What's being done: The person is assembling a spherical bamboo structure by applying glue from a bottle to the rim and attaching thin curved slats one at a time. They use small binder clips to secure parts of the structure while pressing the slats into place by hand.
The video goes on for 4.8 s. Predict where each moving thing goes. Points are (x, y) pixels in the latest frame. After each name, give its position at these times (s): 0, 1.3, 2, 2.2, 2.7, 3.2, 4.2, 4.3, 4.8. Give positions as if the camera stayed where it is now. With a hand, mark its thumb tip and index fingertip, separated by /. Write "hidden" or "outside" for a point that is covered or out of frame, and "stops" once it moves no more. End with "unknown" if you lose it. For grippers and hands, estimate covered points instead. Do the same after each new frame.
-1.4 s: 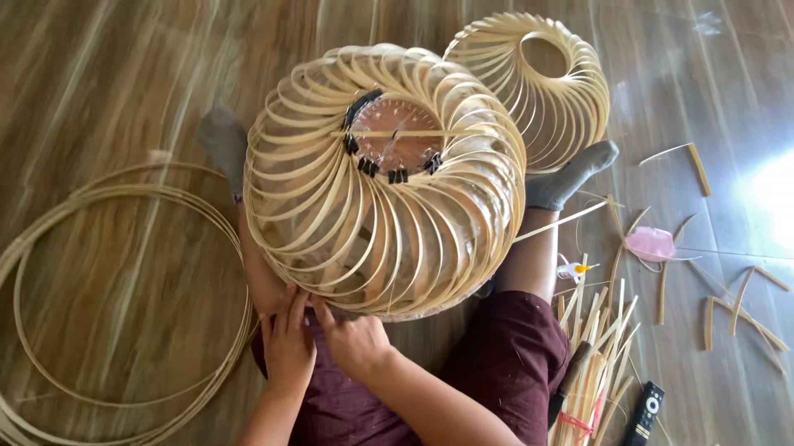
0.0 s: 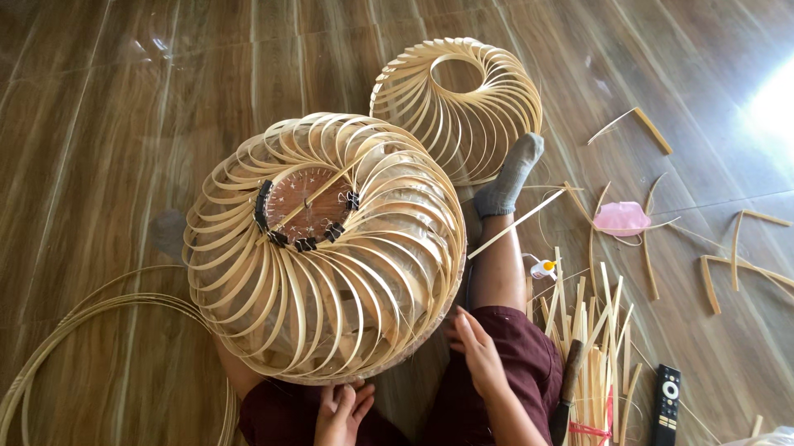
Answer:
large spherical bamboo slat structure on mold: (325, 245) (320, 239) (322, 260) (315, 260) (298, 247) (300, 229) (307, 226) (314, 225) (411, 225)
white glue bottle with yellow nozzle: (543, 268) (543, 268) (541, 287) (537, 286) (502, 278) (503, 288) (500, 301) (500, 301) (507, 305)
left hand: (348, 386)/(340, 366) (359, 402)/(355, 382) (379, 398)/(363, 376) (378, 398)/(364, 374) (351, 423)/(343, 404) (351, 425)/(346, 410) (357, 421)/(352, 403) (366, 418)/(360, 399) (452, 312)/(455, 280)
right hand: (462, 321)/(457, 309) (494, 334)/(481, 326) (530, 294)/(559, 279) (525, 289)/(547, 277) (499, 289)/(502, 274) (499, 286)/(499, 280) (491, 297)/(491, 293) (492, 297)/(491, 293) (500, 303)/(498, 299)

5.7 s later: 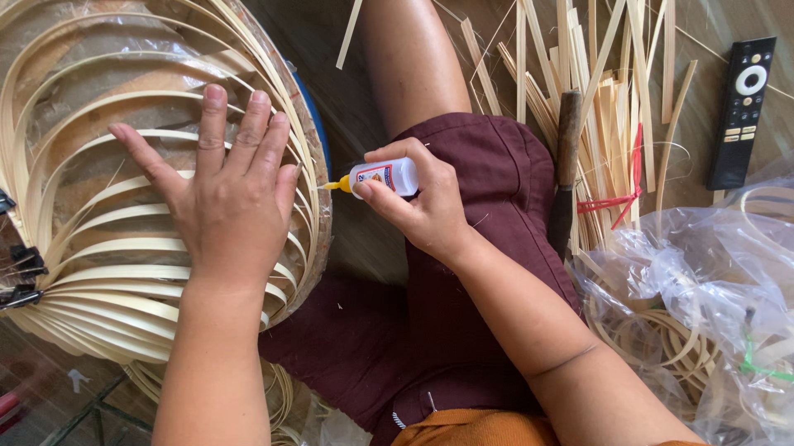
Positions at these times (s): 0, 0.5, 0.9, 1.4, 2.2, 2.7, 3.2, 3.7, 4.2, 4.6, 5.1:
large spherical bamboo slat structure on mold: (118, 159) (133, 176) stops
white glue bottle with yellow nozzle: (378, 178) (367, 192) (352, 208) (326, 239) (278, 305) (265, 325) (327, 278) (449, 170) (523, 122) (587, 99) (530, 131)
bundle of bamboo slats tied with red string: (603, 140) (603, 140) (603, 140) (603, 140) (603, 140) (603, 140) (603, 140) (603, 140) (634, 138) (686, 126) (687, 114)
left hand: (300, 161)/(286, 119) (247, 326)/(227, 306) (256, 359)/(223, 351) (290, 324)/(245, 324) (293, 319)/(248, 319) (297, 316)/(255, 314) (305, 310)/(256, 310) (284, 325)/(234, 324) (259, 335)/(200, 341) (252, 336)/(194, 341) (256, 324)/(218, 324)
right hand: (363, 186)/(373, 159) (357, 197)/(366, 172) (344, 201)/(358, 174) (336, 216)/(350, 191) (332, 252)/(340, 223) (322, 271)/(330, 240) (404, 207)/(390, 178) (496, 108)/(494, 73) (531, 74)/(535, 55) (581, 48)/(607, 22) (544, 121)/(591, 82)

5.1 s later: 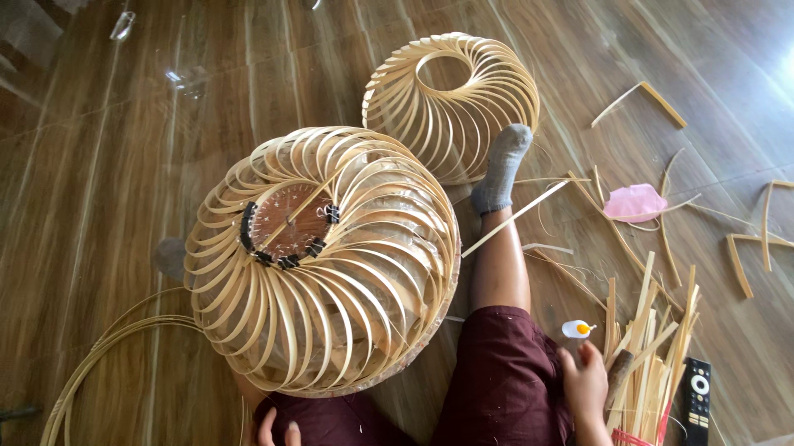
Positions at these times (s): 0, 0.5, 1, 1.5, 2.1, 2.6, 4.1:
large spherical bamboo slat structure on mold: (323, 260) (325, 253) (328, 245) (341, 231) (338, 232) (334, 237) (331, 236)
left hand: (295, 401)/(267, 384) (275, 378)/(271, 364) (338, 403)/(331, 375) (431, 386)/(423, 338) (397, 396)/(390, 357) (392, 385)/(402, 349) (413, 384)/(413, 339)
right hand: (559, 342)/(586, 332) (427, 376)/(440, 335) (446, 318)/(446, 291) (456, 310)/(461, 307) (433, 317)/(442, 320) (413, 350)/(424, 332) (431, 311)/(446, 299)

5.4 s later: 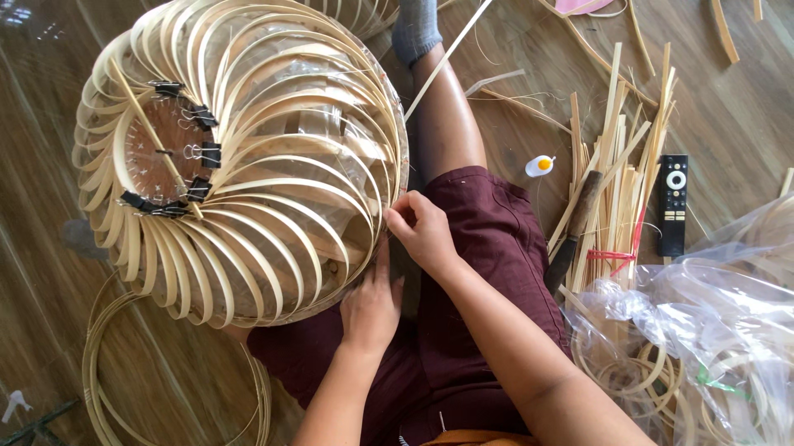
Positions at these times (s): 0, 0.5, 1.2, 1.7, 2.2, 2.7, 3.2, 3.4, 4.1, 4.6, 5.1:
large spherical bamboo slat structure on mold: (243, 161) (239, 165) (235, 166) (233, 168) (242, 164) (235, 165) (235, 164) (233, 170) (244, 173) (238, 178) (236, 174)
left hand: (402, 281)/(378, 234) (389, 276)/(382, 234) (379, 269)/(376, 230) (384, 273)/(376, 233) (378, 298)/(368, 256) (371, 289)/(368, 252) (369, 301)/(357, 262) (377, 297)/(363, 255) (378, 284)/(369, 240) (386, 276)/(370, 231) (387, 279)/(369, 234)
right hand: (388, 212)/(398, 213) (390, 209)/(401, 213) (387, 217)/(395, 208) (388, 217)/(394, 207) (379, 234)/(398, 202) (383, 231)/(395, 203) (382, 232)/(399, 199) (378, 228)/(402, 205) (383, 221)/(396, 206) (383, 220)/(391, 205) (540, 201)/(551, 200)

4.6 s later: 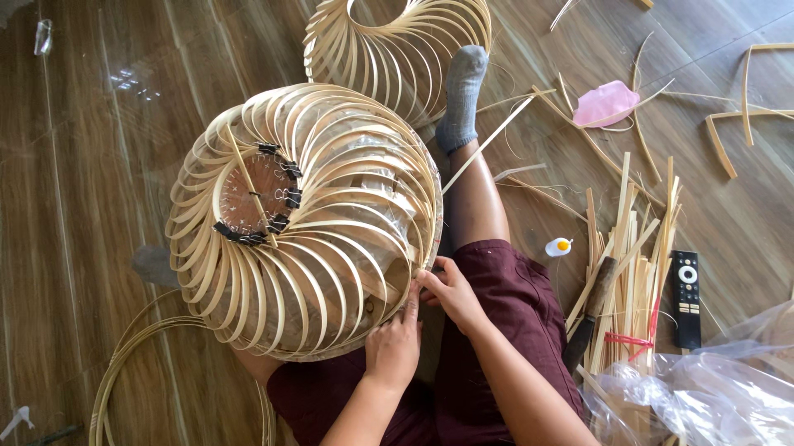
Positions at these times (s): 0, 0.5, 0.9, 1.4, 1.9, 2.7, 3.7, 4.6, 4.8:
large spherical bamboo slat structure on mold: (305, 222) (304, 218) (312, 205) (319, 203) (322, 202) (323, 205) (323, 208) (328, 211) (330, 208)
white glue bottle with yellow nozzle: (558, 247) (558, 247) (562, 248) (509, 249) (500, 235) (503, 237) (496, 249) (485, 265) (487, 272)
right hand: (422, 272)/(428, 260) (566, 272)/(575, 273) (540, 257)/(572, 238) (484, 273)/(493, 250) (470, 249)/(481, 234) (474, 246)/(484, 235) (469, 257)/(477, 249) (460, 279)/(468, 268) (460, 288)/(466, 276)

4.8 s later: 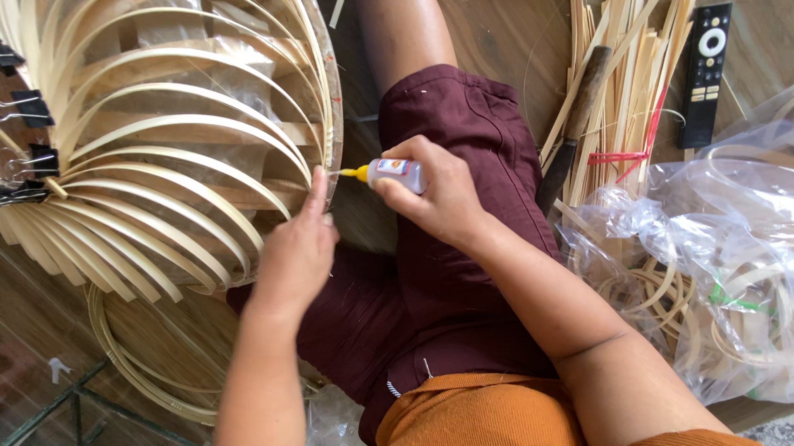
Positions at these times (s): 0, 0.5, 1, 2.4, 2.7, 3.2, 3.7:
large spherical bamboo slat structure on mold: (136, 105) (153, 106) (109, 91) (158, 132) stops
white glue bottle with yellow nozzle: (391, 175) (382, 184) (412, 128) (429, 146) stops
left hand: (332, 220)/(317, 168) (316, 215)/(324, 173) (342, 208)/(322, 160) (354, 216)/(339, 171) stops
right hand: (380, 183)/(389, 159) (369, 197)/(382, 169) (417, 156)/(408, 126) (430, 154)/(418, 134) stops

